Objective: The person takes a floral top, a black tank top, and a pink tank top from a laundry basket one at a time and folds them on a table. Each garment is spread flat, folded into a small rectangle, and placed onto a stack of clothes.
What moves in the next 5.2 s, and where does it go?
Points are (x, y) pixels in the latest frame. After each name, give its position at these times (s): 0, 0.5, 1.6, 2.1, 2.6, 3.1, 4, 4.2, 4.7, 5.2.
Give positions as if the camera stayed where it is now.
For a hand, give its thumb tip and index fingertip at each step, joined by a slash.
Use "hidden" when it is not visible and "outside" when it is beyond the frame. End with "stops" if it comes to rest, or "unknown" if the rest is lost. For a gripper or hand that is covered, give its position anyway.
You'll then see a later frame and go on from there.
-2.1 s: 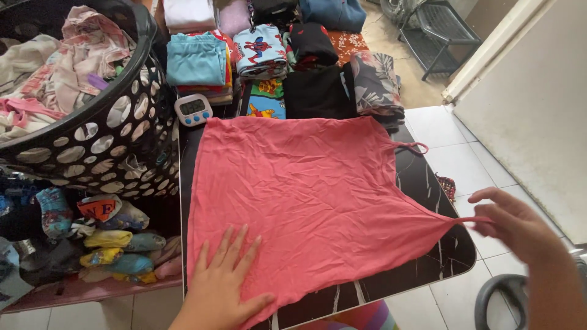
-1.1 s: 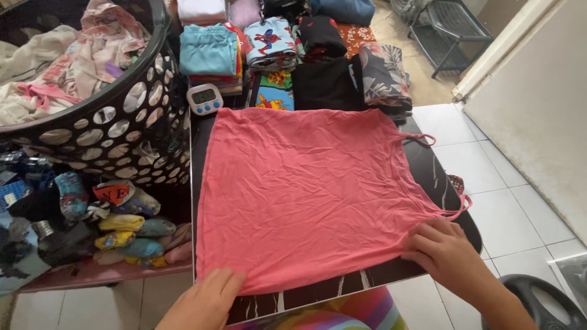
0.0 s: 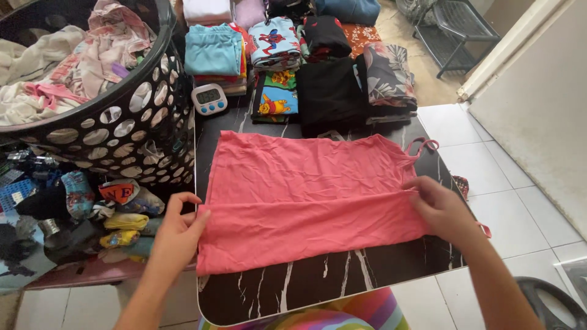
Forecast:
pink tank top: (310, 200) (310, 196) (307, 193) (307, 193) (307, 193) (307, 193) (309, 193) (308, 194) (309, 202) (313, 215)
left hand: (208, 216)/(201, 208) (224, 233)/(223, 206) (279, 233)/(276, 223) (283, 245)/(265, 194) (245, 214)/(219, 179) (270, 167)/(256, 139) (230, 145)/(231, 123) (228, 139)/(237, 130) (212, 172)/(210, 166) (204, 250)/(216, 236)
right hand: (411, 198)/(405, 188) (412, 186)/(412, 177) (341, 219)/(343, 212) (376, 226)/(389, 188) (395, 207)/(406, 180) (350, 171)/(360, 142) (378, 144)/(380, 127) (373, 146)/(367, 133) (411, 163)/(409, 157) (424, 216)/(417, 212)

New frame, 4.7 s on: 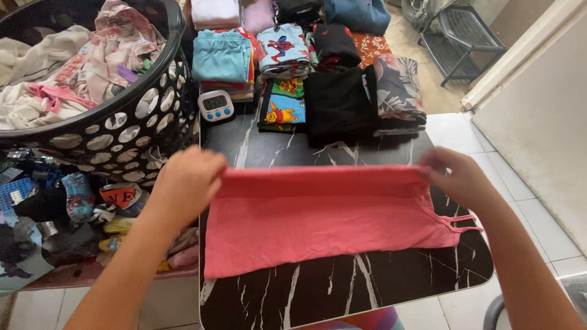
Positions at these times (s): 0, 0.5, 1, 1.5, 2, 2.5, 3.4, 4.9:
pink tank top: (319, 213) (323, 227) (324, 228) (322, 222) (322, 222) (323, 223) (340, 227) (318, 231)
left hand: (220, 179)/(218, 172) (210, 259)/(223, 245) (236, 260)/(241, 242) (289, 240)/(280, 197) (262, 227)/(232, 187) (281, 234)/(257, 188) (435, 302)/(425, 235) (373, 220)/(370, 207)
right hand: (422, 174)/(421, 167) (436, 230)/(429, 225) (425, 230)/(407, 224) (332, 233)/(335, 195) (410, 193)/(411, 181) (413, 179)/(425, 185) (495, 225)/(483, 222) (381, 202)/(373, 194)

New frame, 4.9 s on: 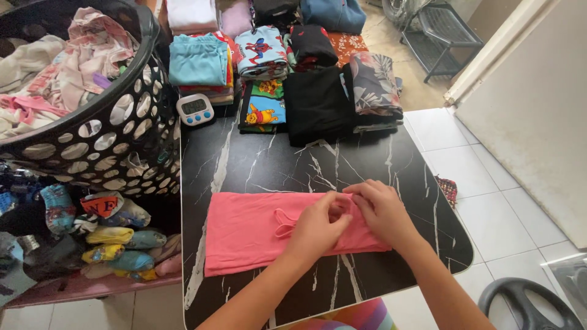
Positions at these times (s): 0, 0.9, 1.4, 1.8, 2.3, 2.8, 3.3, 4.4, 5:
pink tank top: (295, 231) (296, 230) (296, 229) (295, 228) (291, 229) (309, 225) (339, 218) (300, 210) (295, 213)
left hand: (349, 217)/(346, 205) (346, 231)/(347, 196) (325, 227)/(332, 195) (353, 222)/(345, 187) (363, 246)/(347, 193) (370, 266)/(353, 202) (319, 227)/(317, 205) (292, 164)/(298, 162) (292, 162)/(298, 159)
right hand: (356, 199)/(348, 192) (357, 191)/(351, 184) (353, 196)/(346, 192) (371, 192)/(368, 183) (366, 209)/(360, 197) (390, 208)/(381, 198) (388, 200)/(377, 181) (317, 206)/(317, 194) (311, 228)/(314, 194)

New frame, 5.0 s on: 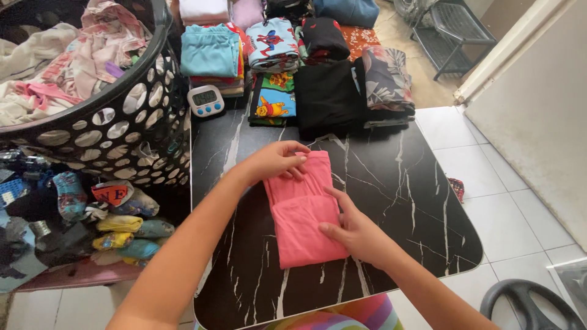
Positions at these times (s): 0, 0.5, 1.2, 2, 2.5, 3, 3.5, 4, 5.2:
pink tank top: (305, 209) (305, 206) (303, 212) (301, 221) (302, 220) (304, 221) (304, 221) (312, 216) (302, 219)
left hand: (304, 158)/(310, 155) (332, 257)/(315, 200) (298, 282)/(301, 228) (287, 220)/(257, 184) (278, 213)/(257, 188) (268, 191)/(258, 180) (295, 207)/(290, 194) (327, 240)/(302, 189) (296, 220)/(273, 214)
right hand: (322, 225)/(325, 190) (327, 204)/(333, 184) (322, 283)/(309, 221) (325, 197)/(331, 176) (296, 222)/(294, 193) (282, 238)/(293, 196) (300, 219)/(300, 189) (319, 175)/(332, 183) (300, 233)/(310, 185)

